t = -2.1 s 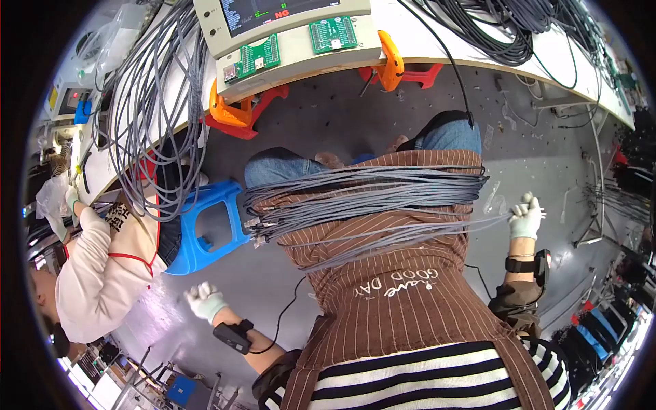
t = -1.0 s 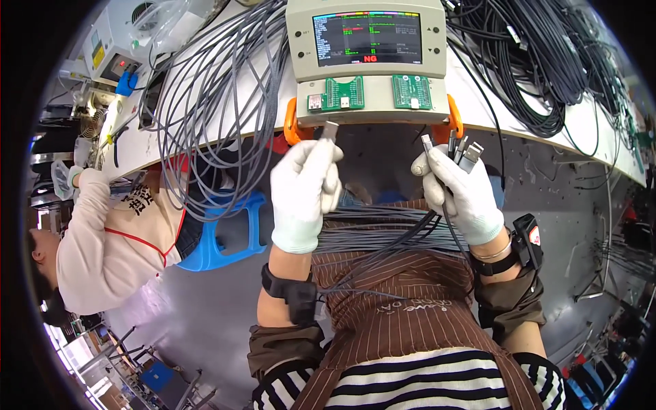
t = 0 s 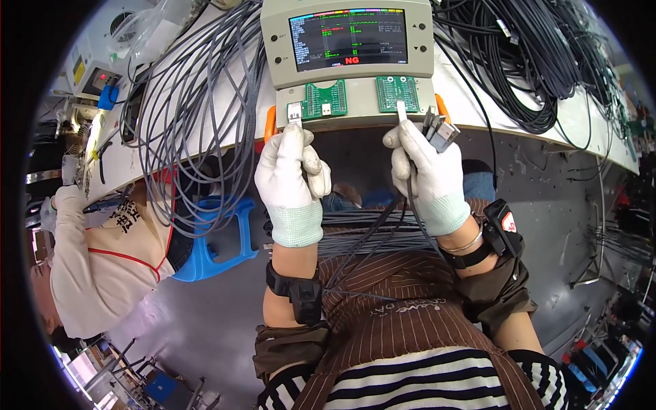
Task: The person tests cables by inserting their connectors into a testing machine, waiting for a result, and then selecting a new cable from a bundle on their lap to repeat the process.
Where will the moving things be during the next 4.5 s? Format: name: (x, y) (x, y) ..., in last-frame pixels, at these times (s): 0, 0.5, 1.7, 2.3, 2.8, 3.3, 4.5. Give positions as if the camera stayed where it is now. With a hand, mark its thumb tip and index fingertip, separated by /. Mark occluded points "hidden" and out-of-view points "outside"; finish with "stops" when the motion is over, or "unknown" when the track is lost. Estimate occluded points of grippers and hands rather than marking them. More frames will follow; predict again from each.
bunch of grey USB cables: (364, 244) (355, 260) (429, 276) (427, 282) (414, 266) (436, 266) (366, 250)
grey USB cable: (379, 298) (371, 308) (385, 275) hidden hidden hidden hidden
grey USB cable: hidden hidden hidden (407, 213) (390, 238) (377, 262) (382, 295)
left hand: (288, 128)/(308, 137) (284, 133)/(295, 134) (217, 255)/(219, 261) (338, 220)/(335, 205) (237, 261)/(251, 265) (157, 311)/(165, 309) (292, 129)/(333, 152)
right hand: (405, 120)/(390, 139) (403, 116)/(385, 133) (575, 196)/(566, 205) (507, 214)/(500, 216) (506, 219)/(500, 219) (570, 233)/(562, 227) (407, 140)/(402, 155)

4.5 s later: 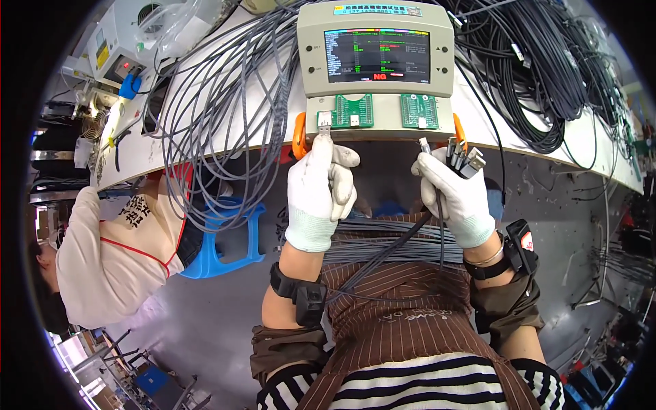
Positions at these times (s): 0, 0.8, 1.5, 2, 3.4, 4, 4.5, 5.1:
bunch of grey USB cables: (381, 256) (371, 260) (371, 250) (427, 283) (440, 301) (430, 300) (419, 301) (412, 297)
grey USB cable: (395, 299) (378, 311) (377, 313) (388, 301) hidden hidden hidden hidden
grey USB cable: hidden hidden hidden hidden (411, 279) (390, 298) (398, 310) (397, 302)
left hand: (319, 137)/(355, 163) (314, 133)/(349, 147) (310, 124)/(339, 136) (226, 211)/(237, 219) (198, 273)/(203, 271) (311, 234)/(327, 226) (397, 206)/(406, 209) (326, 140)/(351, 169)
right hand: (425, 155)/(419, 169) (423, 128)/(407, 144) (420, 122)/(404, 142) (562, 197)/(558, 222) (550, 247)/(547, 249) (521, 230)/(513, 225) (402, 230)/(403, 236) (427, 166)/(420, 182)

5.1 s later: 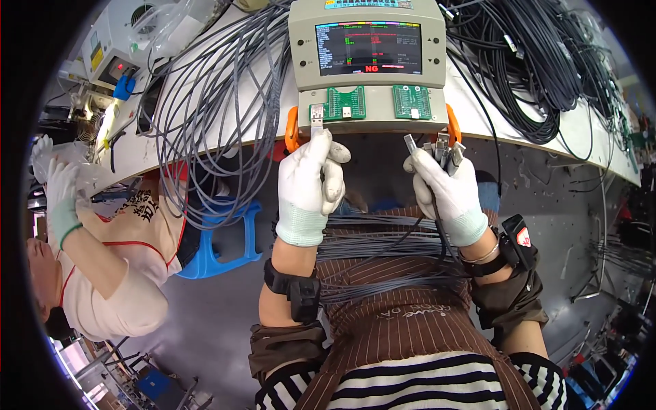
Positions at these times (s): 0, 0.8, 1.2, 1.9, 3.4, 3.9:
bunch of grey USB cables: (405, 282) (397, 254) (399, 255) (379, 252) (443, 284) (448, 275)
grey USB cable: (390, 287) (400, 287) (401, 289) (398, 284) (421, 292) hidden
left hand: (315, 130)/(340, 157) (312, 124)/(344, 145) (310, 125)/(340, 140) (312, 114)/(335, 134) (261, 252)/(248, 240) (345, 220)/(342, 210)
right hand: (416, 152)/(409, 168) (417, 121)/(404, 135) (434, 141)/(425, 162) (408, 122)/(402, 146) (453, 238)/(454, 253) (564, 222)/(560, 230)

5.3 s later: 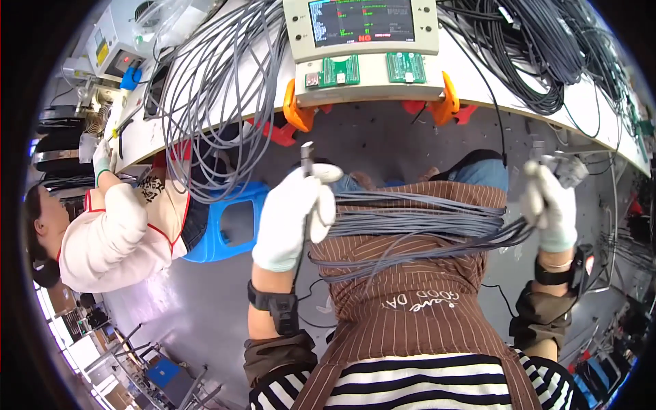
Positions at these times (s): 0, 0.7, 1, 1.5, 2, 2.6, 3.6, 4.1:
bunch of grey USB cables: (436, 253) (389, 229) (384, 223) (385, 222) (375, 227) (374, 222) (392, 241) (436, 232)
grey USB cable: (390, 263) (372, 259) (367, 253) (369, 260) (361, 265) (355, 261) (352, 271) (352, 238)
left hand: (311, 178)/(333, 175) (303, 114)/(335, 132) (301, 114)/(333, 133) (297, 104)/(333, 117) (296, 101)/(333, 114) (295, 91)/(332, 101) (346, 126)/(374, 144) (317, 271)/(334, 260)
right hand: (549, 163)/(534, 161) (421, 119)/(421, 134) (416, 112)/(420, 128) (412, 108)/(415, 126) (409, 92)/(401, 109) (412, 83)/(397, 103) (404, 166)/(408, 132) (575, 159)/(562, 152)

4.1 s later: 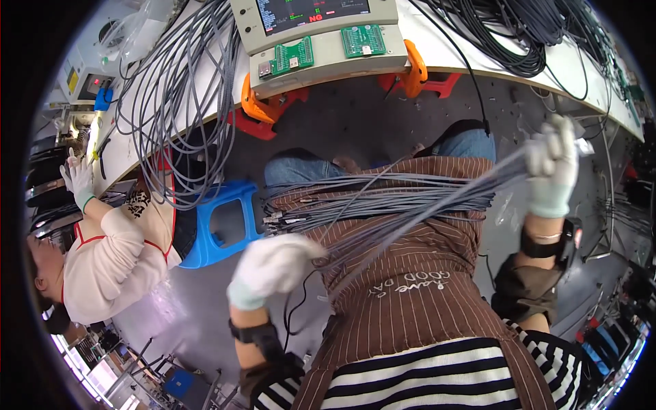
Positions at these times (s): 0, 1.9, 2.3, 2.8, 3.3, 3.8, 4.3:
bunch of grey USB cables: (425, 210) (436, 246) (438, 258) (434, 259) (425, 252) (458, 231) (401, 236)
grey USB cable: hidden hidden (407, 200) (398, 194) (376, 242) (368, 265) (352, 307)
left hand: (299, 262)/(318, 248) (304, 197)/(294, 186) (345, 216)/(331, 216) (342, 213)/(352, 205) (212, 238)/(216, 229) (170, 309)/(169, 303) (198, 203)/(229, 193)
right hand: (569, 126)/(554, 118) (573, 185)/(573, 178) (480, 197)/(480, 194) (466, 183)/(453, 192) (562, 215)/(558, 202) (567, 202)/(567, 198) (524, 117)/(501, 116)

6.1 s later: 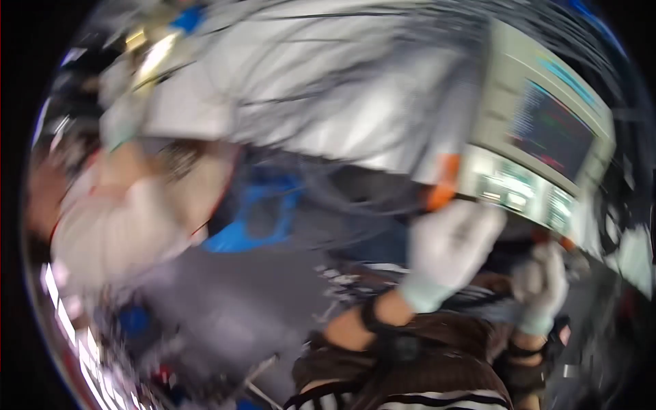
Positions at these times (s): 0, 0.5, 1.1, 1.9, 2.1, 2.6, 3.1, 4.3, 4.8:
bunch of grey USB cables: (479, 295) (469, 299) (442, 314) (476, 308) (481, 306) (479, 300) (478, 301) (469, 341) (490, 361)
grey USB cable: hidden hidden hidden (469, 369) (475, 359) (477, 352) (472, 354) (428, 341) hidden
grey USB cable: hidden hidden hidden hidden hidden hidden hidden (471, 288) (498, 309)
left hand: (488, 210)/(490, 223) (504, 202)/(497, 221) (475, 197)/(454, 195) (467, 229)/(452, 224) (464, 208)/(455, 219) (466, 200)/(460, 223) (472, 196)/(456, 210) (391, 287)/(387, 269) (437, 315)/(440, 307)
right hand: (553, 247)/(536, 251) (564, 235)/(546, 229) (537, 225)/(522, 228) (546, 224)/(529, 229) (549, 224)/(531, 229) (548, 225)/(529, 226) (549, 220)/(530, 225) (578, 313)/(577, 316) (550, 312)/(541, 318)

